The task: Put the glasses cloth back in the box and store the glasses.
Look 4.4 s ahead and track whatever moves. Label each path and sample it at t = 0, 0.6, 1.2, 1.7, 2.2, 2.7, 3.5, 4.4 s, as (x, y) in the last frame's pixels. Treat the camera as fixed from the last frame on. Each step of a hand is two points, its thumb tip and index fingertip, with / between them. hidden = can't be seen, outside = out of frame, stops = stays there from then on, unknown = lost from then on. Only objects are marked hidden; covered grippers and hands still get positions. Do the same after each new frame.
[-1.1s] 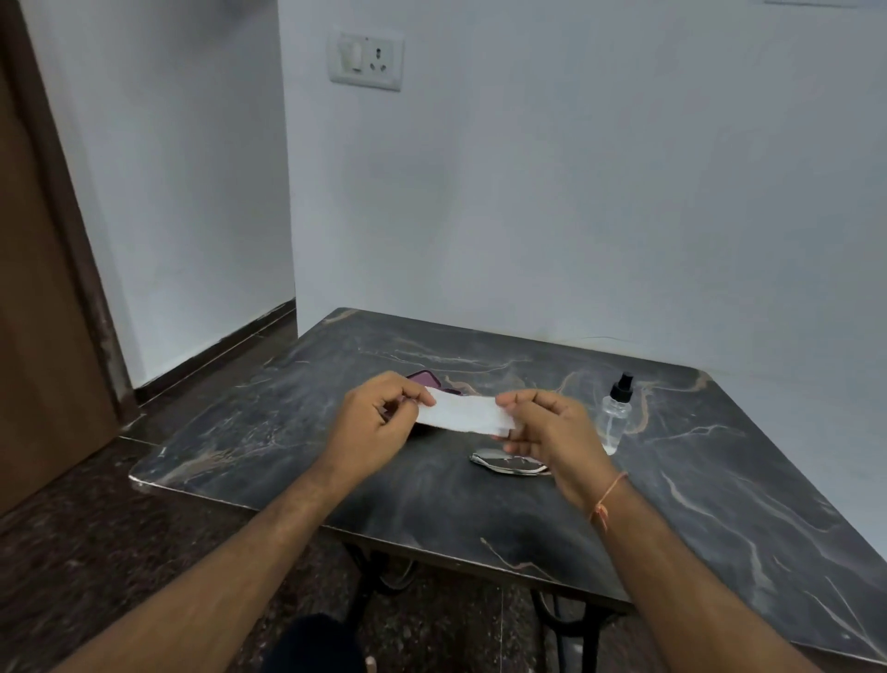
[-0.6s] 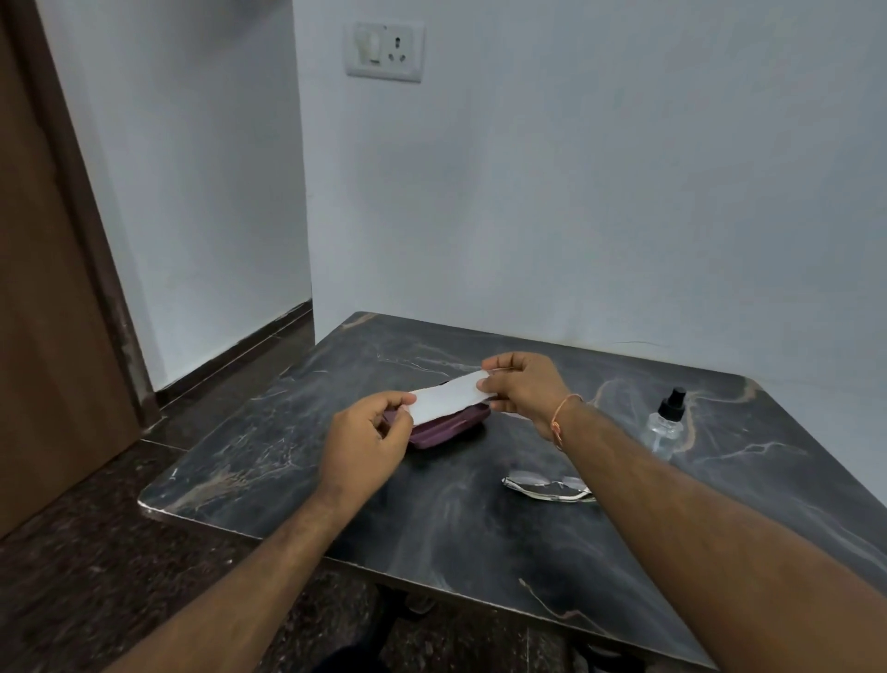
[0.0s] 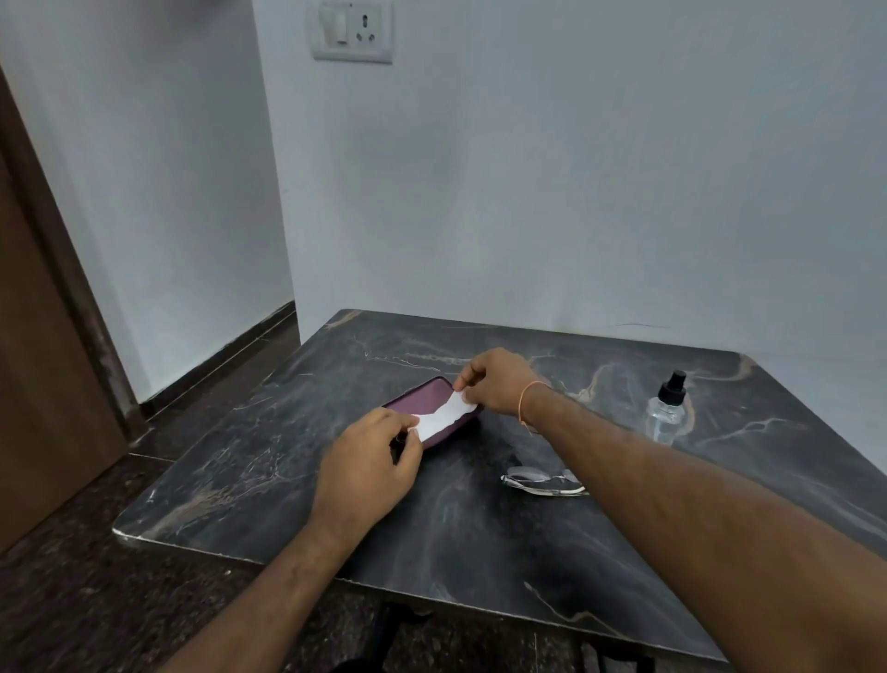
white glasses cloth: (442, 416) (440, 423) (439, 429) (450, 425) (458, 423) (459, 432) stops
purple glasses case: (431, 408) (430, 412) (437, 416) (447, 416) (461, 418) (476, 434) (455, 434) (442, 425)
metal-framed eyeglasses: (545, 482) (545, 482) (545, 482) (545, 482) (545, 482) (547, 482) (542, 479) (458, 399)
left hand: (413, 429)/(416, 418) (430, 444)/(415, 449) (430, 444)/(422, 422) (426, 438)/(429, 430) (424, 439)/(427, 423) (426, 446)/(428, 429) (422, 434)/(422, 433) (419, 447)/(392, 399)
right hand: (472, 398)/(459, 393) (479, 401)/(462, 404) (475, 408)/(483, 420) (496, 418)/(481, 421) (506, 419)/(485, 410) (560, 481)/(569, 475) (546, 455)/(555, 480) (482, 393)/(470, 388)

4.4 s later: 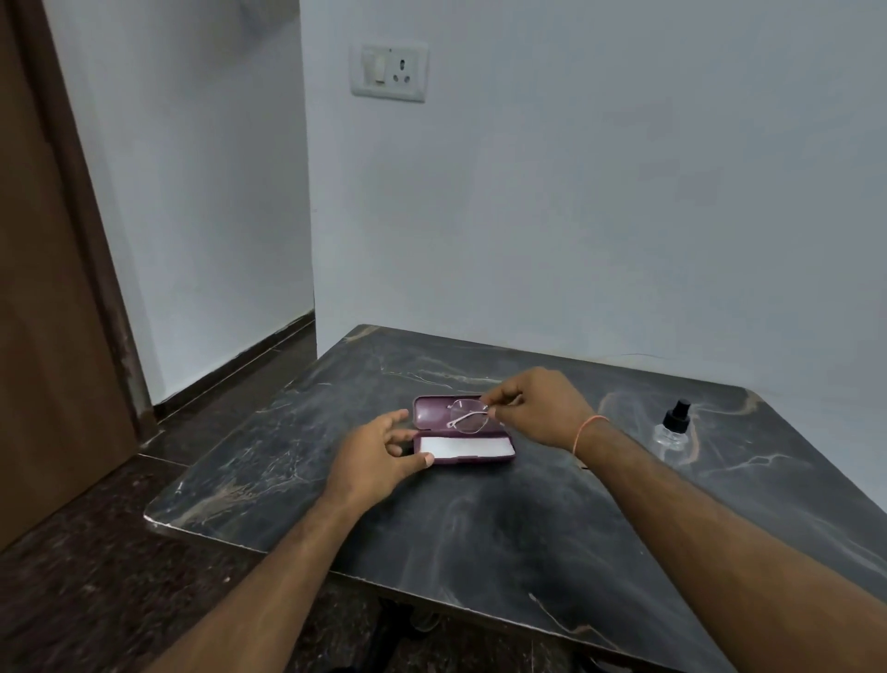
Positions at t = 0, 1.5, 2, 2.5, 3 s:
metal-framed eyeglasses: (471, 415) (470, 447) hidden hidden hidden
left hand: (431, 458)/(408, 411) (436, 461)/(417, 412) (435, 463)/(411, 412) (430, 438)/(421, 422) (431, 441)/(419, 422)
right hand: (494, 410)/(483, 404) (500, 409)/(492, 390) (505, 454)/(495, 443) (501, 460)/(488, 444) (501, 468)/(487, 442)

